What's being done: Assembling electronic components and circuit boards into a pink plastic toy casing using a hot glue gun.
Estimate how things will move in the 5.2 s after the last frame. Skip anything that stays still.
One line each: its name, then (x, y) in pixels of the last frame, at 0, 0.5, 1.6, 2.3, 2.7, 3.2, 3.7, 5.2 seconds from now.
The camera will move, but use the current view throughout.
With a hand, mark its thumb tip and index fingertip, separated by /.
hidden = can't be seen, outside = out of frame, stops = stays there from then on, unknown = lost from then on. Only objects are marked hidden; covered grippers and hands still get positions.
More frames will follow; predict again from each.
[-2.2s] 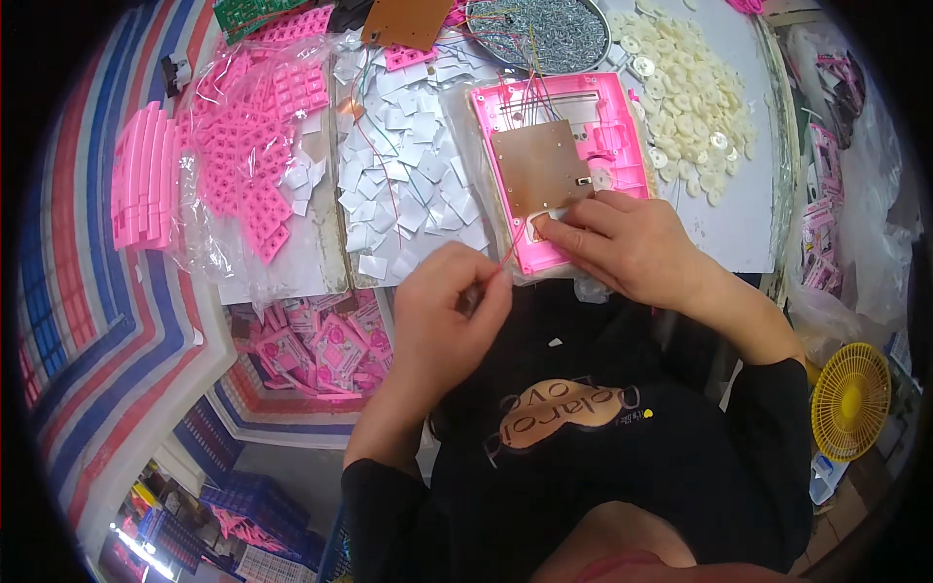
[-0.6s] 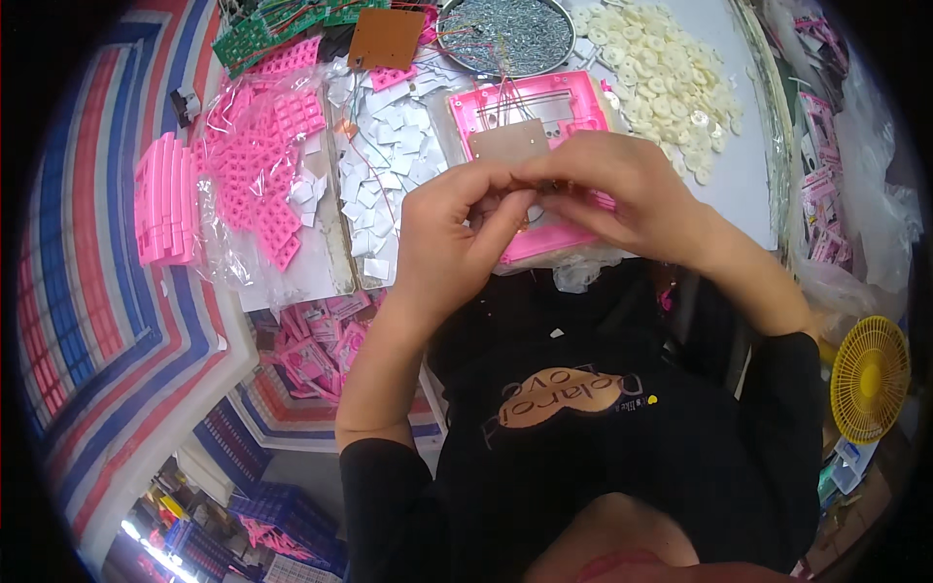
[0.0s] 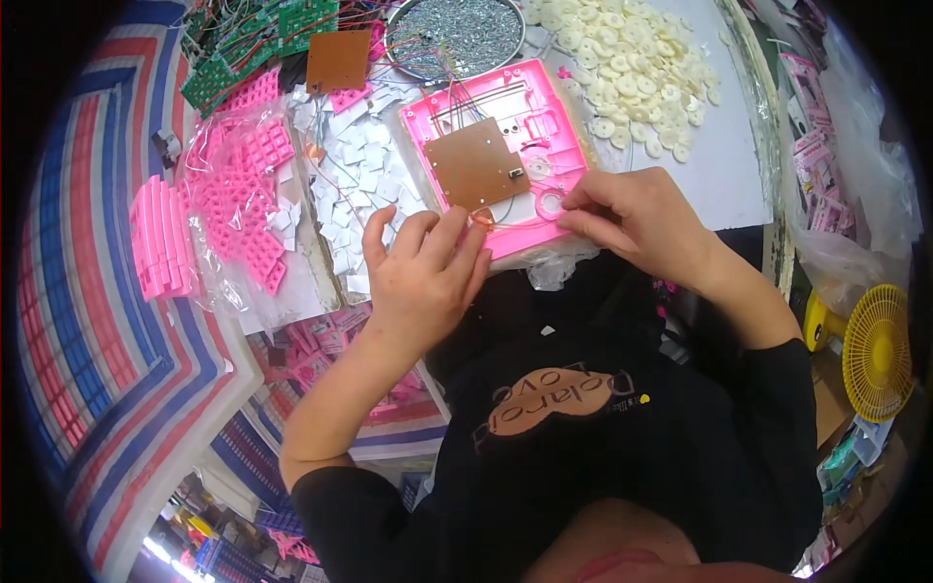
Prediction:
left hand: (477, 252)/(479, 225) (479, 274)/(488, 249) (562, 283)/(579, 242) (558, 269)/(573, 235) (456, 121)/(445, 109) (464, 113)/(440, 105) (460, 100)/(453, 91) (512, 134)/(510, 122)
right hand: (566, 221)/(578, 211) (580, 231)/(595, 219) (595, 236)/(583, 215) (609, 217)/(577, 189) (473, 111)/(484, 97) (477, 150)/(473, 136) (483, 71)/(454, 59) (544, 166)/(547, 154)

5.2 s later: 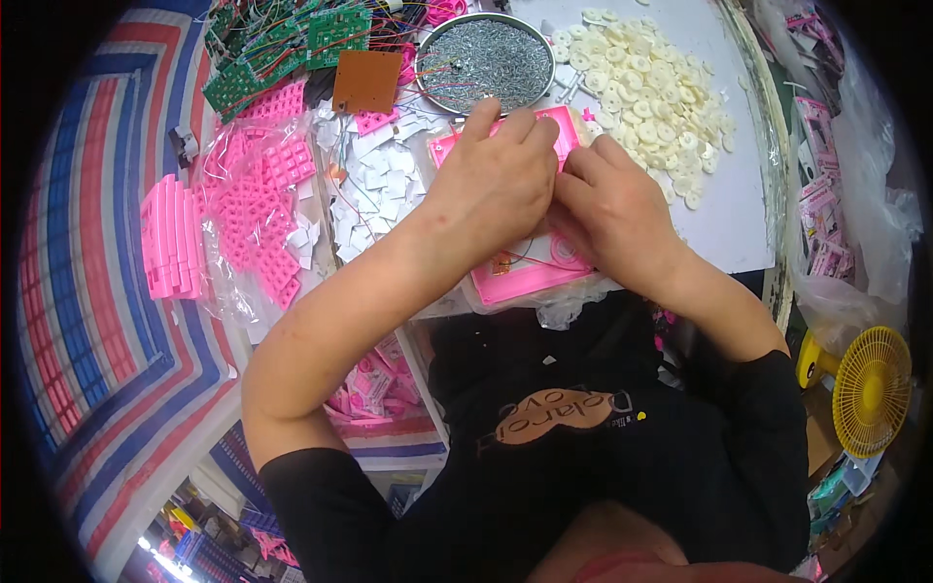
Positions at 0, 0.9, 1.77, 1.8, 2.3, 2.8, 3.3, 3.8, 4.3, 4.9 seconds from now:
small black switch with wires: hidden hidden hidden hidden (416, 101) (485, 139) (477, 149) (492, 174) stops
left hand: (534, 174)/(532, 161) (528, 149)/(515, 139) (514, 149)/(512, 141) (513, 148)/(512, 140) (455, 99)/(447, 88) (485, 149)/(475, 142) (479, 163)/(472, 159) (485, 189)/(487, 176) (480, 185)/(477, 176) (477, 188)/(474, 181)
right hand: (562, 208)/(567, 198) (544, 163)/(547, 152) (570, 194)/(548, 180) (568, 195)/(547, 181) (557, 195)/(538, 172) (494, 146)/(503, 131) (489, 155)/(493, 142) (526, 206)/(502, 163) (541, 217)/(516, 172) (549, 290)/(528, 258)

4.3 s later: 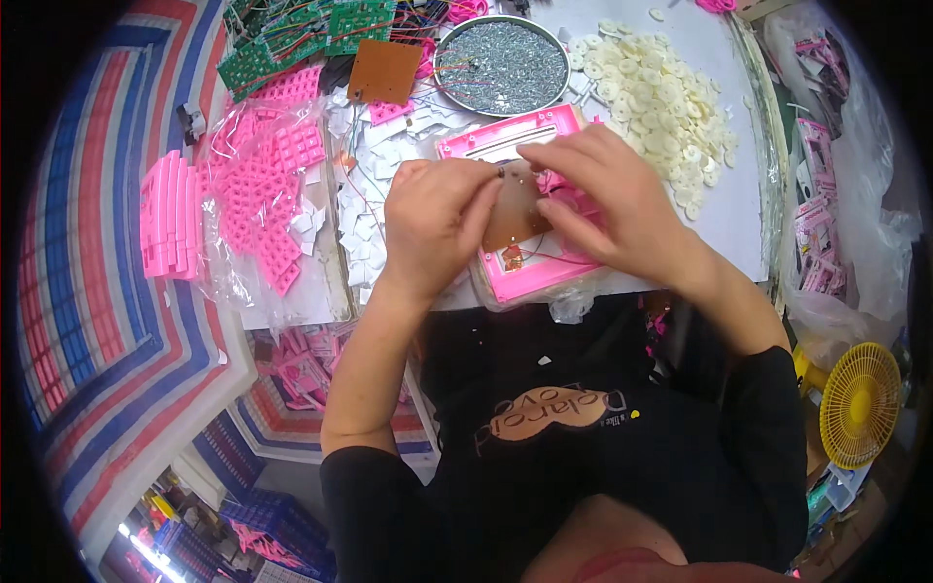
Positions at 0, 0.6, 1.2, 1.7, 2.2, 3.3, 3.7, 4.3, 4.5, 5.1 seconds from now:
right hand: (550, 216)/(529, 171) (551, 290)/(532, 257) (551, 293)/(535, 264) (567, 295)/(525, 260) (560, 302)/(527, 268) (570, 308)/(543, 275) (566, 305)/(558, 278) (549, 268)/(543, 258) stops

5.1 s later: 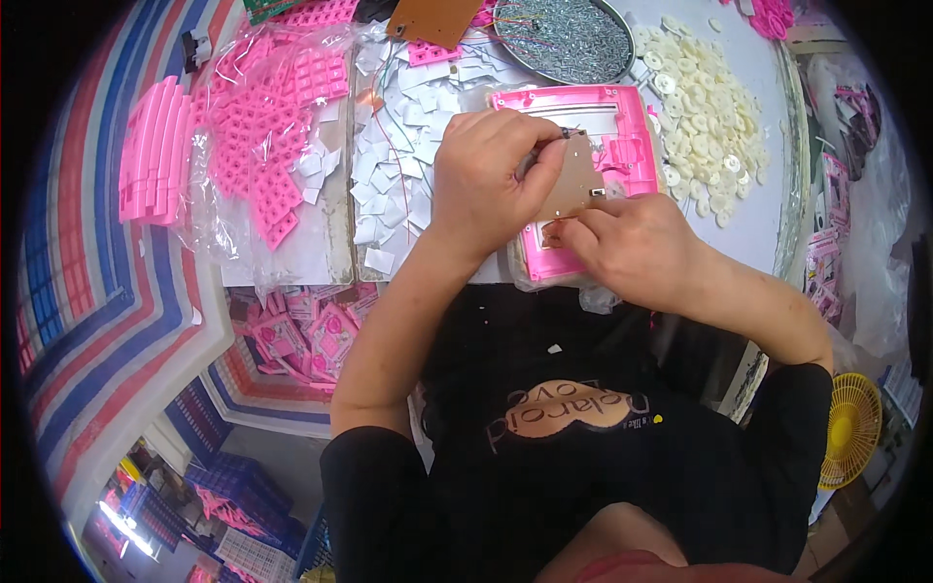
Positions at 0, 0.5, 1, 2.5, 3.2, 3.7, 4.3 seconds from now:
small black switch with wires: (566, 133) (569, 133) (563, 132) (540, 136) (550, 157) (554, 154) (539, 139)
left hand: (558, 146)/(552, 138) (562, 144)/(555, 140) (556, 147)/(549, 142) (531, 150)/(532, 136) (534, 163)/(540, 154) (541, 164)/(544, 154) (524, 148)/(522, 143)
right hand: (587, 245)/(581, 236) (578, 239)/(574, 229) (593, 264)/(572, 239) (683, 231)/(686, 207) (619, 293)/(613, 261) (618, 216)/(615, 163) (731, 115)/(723, 93)

